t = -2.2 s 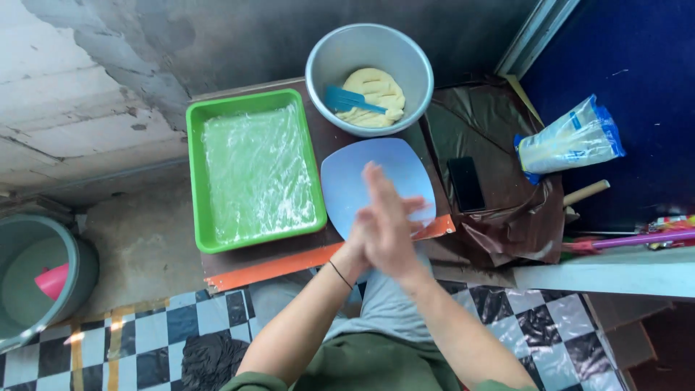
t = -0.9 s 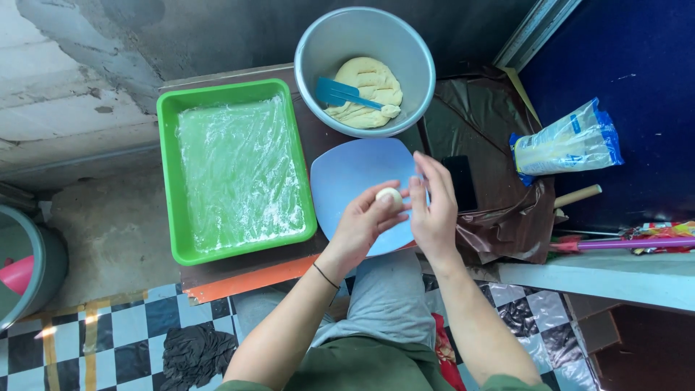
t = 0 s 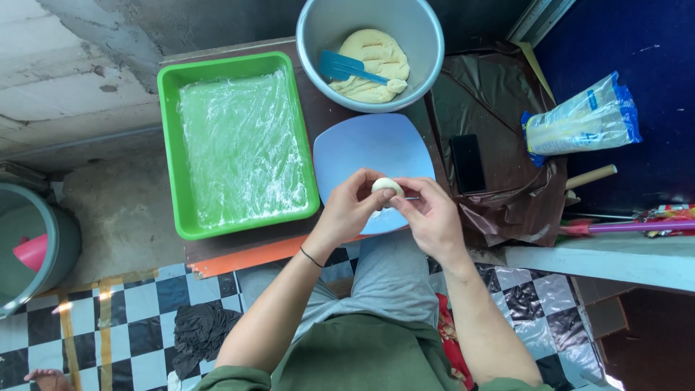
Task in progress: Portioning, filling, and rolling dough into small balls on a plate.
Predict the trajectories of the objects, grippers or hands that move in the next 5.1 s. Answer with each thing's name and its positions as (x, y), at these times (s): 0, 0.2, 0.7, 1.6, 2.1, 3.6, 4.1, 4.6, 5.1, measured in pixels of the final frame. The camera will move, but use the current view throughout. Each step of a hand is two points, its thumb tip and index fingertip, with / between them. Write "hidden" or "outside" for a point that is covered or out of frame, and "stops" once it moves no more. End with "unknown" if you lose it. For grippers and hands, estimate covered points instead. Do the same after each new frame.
small piece of dough: (387, 188) (390, 195) (413, 220) (407, 239) (422, 235) (388, 173) (371, 173) (399, 151) (421, 182)
left hand: (393, 190)/(389, 181) (394, 204)/(389, 190) (409, 231)/(401, 216) (414, 243)/(408, 229) (422, 244)/(414, 224) (262, 325)/(263, 328) (264, 285)/(263, 289) (261, 271)/(259, 273) (273, 286)/(280, 277)
right hand: (393, 195)/(396, 175) (401, 201)/(398, 186) (423, 226)/(420, 211) (402, 256)/(413, 219) (429, 230)/(427, 219) (391, 170)/(387, 158) (376, 178)/(363, 175) (403, 165)/(401, 142) (429, 188)/(431, 163)

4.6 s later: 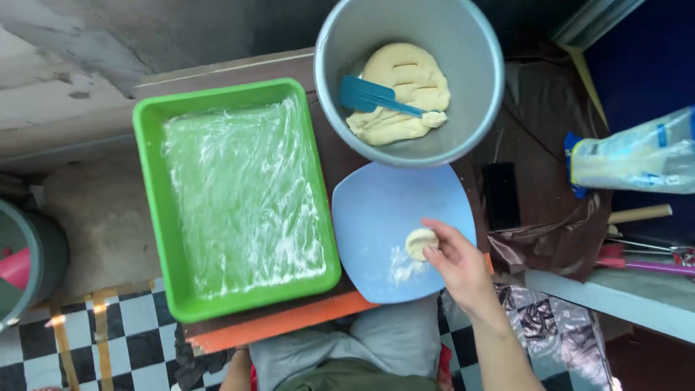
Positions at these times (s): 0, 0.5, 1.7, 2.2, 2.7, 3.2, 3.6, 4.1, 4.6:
small piece of dough: (421, 243) (461, 309) (367, 329) (372, 326) (371, 311) (383, 314) (378, 314) (376, 326) (378, 330)
left hand: (255, 327)/(252, 327) outside (371, 331)/(365, 314) (373, 312)/(370, 306) (368, 304)/(360, 296) (385, 321)/(371, 294) (385, 313)/(373, 292) (386, 314)/(378, 301) (388, 310)/(387, 301)
right hand: (427, 261)/(423, 232) (473, 320)/(472, 288) (372, 318)/(368, 305) (392, 310)/(381, 315) (378, 326)/(380, 298) (406, 298)/(403, 285) (399, 302)/(392, 294) (395, 314)/(383, 300) (399, 311)/(387, 301)

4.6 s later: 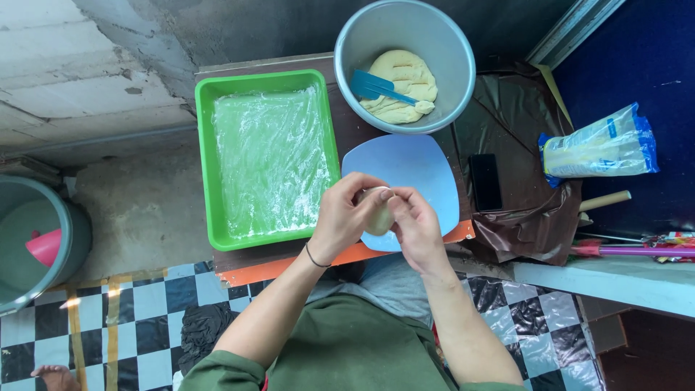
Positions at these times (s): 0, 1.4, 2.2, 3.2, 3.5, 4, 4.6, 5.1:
left hand: (386, 190)/(386, 186) (383, 192)/(384, 190) (376, 186)/(372, 190) (376, 189)/(379, 186) (373, 191)/(369, 192) (373, 191)/(372, 192) (381, 197)/(380, 197) (376, 191)/(375, 192)
right hand: (396, 195)/(386, 193) (390, 197)/(382, 204) (375, 210)/(370, 199) (374, 209)/(370, 196) (390, 199)/(381, 194) (383, 204)/(378, 192) (386, 208)/(378, 205) (374, 210)/(371, 211)

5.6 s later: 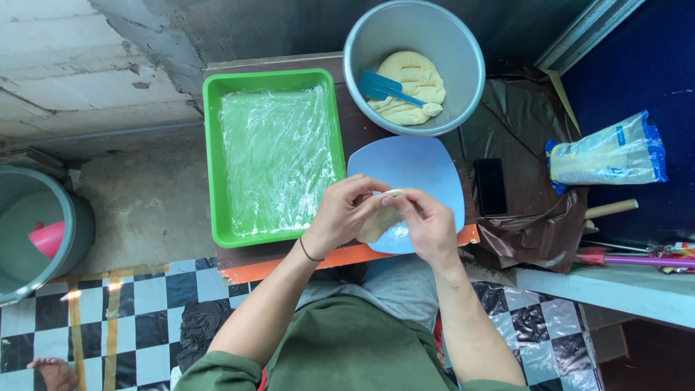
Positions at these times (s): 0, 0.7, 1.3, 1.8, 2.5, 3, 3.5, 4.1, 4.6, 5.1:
small piece of dough: (380, 217) (383, 197) (377, 217) (386, 206) (388, 202) (383, 195) (399, 197) (406, 201) (396, 197) (403, 199)
left hand: (390, 195)/(390, 192) (383, 189)/(383, 193) (387, 197)/(389, 190) (385, 185)/(383, 189) (378, 181)/(382, 179) (371, 185)/(375, 179) (369, 187)/(377, 184) (364, 179)/(384, 180) (364, 199)/(374, 191) (385, 222)/(390, 207)
right hand: (397, 196)/(391, 191) (394, 205)/(387, 197) (381, 217)/(388, 198) (401, 197)/(390, 202) (425, 188)/(412, 177) (408, 195)/(406, 178) (427, 194)/(426, 193) (440, 210)/(435, 215) (431, 205)/(421, 195) (428, 181)/(428, 166)

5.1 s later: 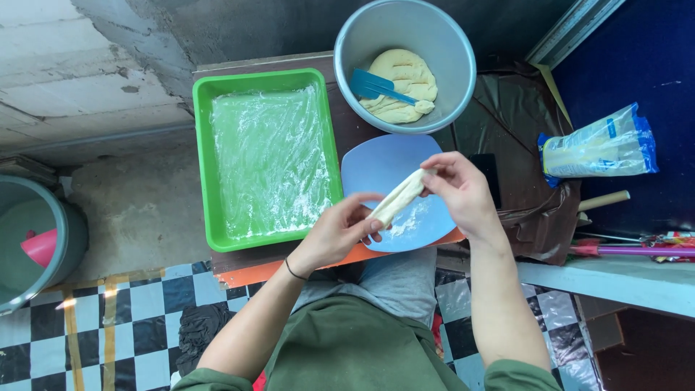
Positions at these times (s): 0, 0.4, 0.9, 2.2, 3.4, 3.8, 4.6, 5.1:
small piece of dough: (396, 200) (378, 204) (408, 194) (387, 199) (366, 211) hidden hidden (379, 233)
left hand: (380, 224)/(384, 208) (371, 213)/(381, 183) (382, 216)/(383, 207) (378, 206)/(381, 193) (367, 180)/(383, 160) (380, 211)/(417, 195) (344, 236)/(406, 192) (358, 199)/(389, 198)
right hand: (421, 181)/(420, 166) (390, 208)/(385, 197) (430, 181)/(432, 170) (415, 202)/(389, 209) (419, 214)/(429, 173) (361, 241)/(379, 163) (338, 265)/(346, 193) (356, 244)/(365, 198)

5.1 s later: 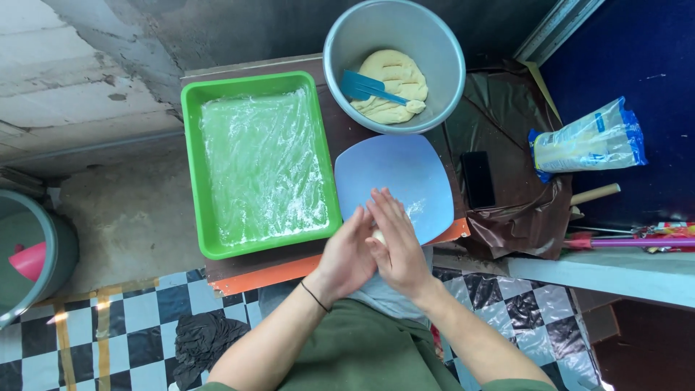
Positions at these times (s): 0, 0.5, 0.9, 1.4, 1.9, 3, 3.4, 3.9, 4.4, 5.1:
small piece of dough: (379, 236) (379, 205) (379, 189) (385, 181) hidden (412, 176) (387, 180) (388, 181) (388, 182) (417, 164)
left hand: (356, 202)/(387, 200) (368, 248)/(374, 248) (368, 260)/(372, 245) (375, 256)/(373, 248) stops
right hand: (356, 248)/(363, 201) (425, 170)/(418, 162) (379, 197)/(380, 172) (375, 197)/(385, 171) (384, 194)/(380, 173) (407, 181)/(409, 166) (387, 195)/(392, 171) (387, 193)/(382, 180) (392, 189)/(394, 170) (417, 170)/(415, 154)

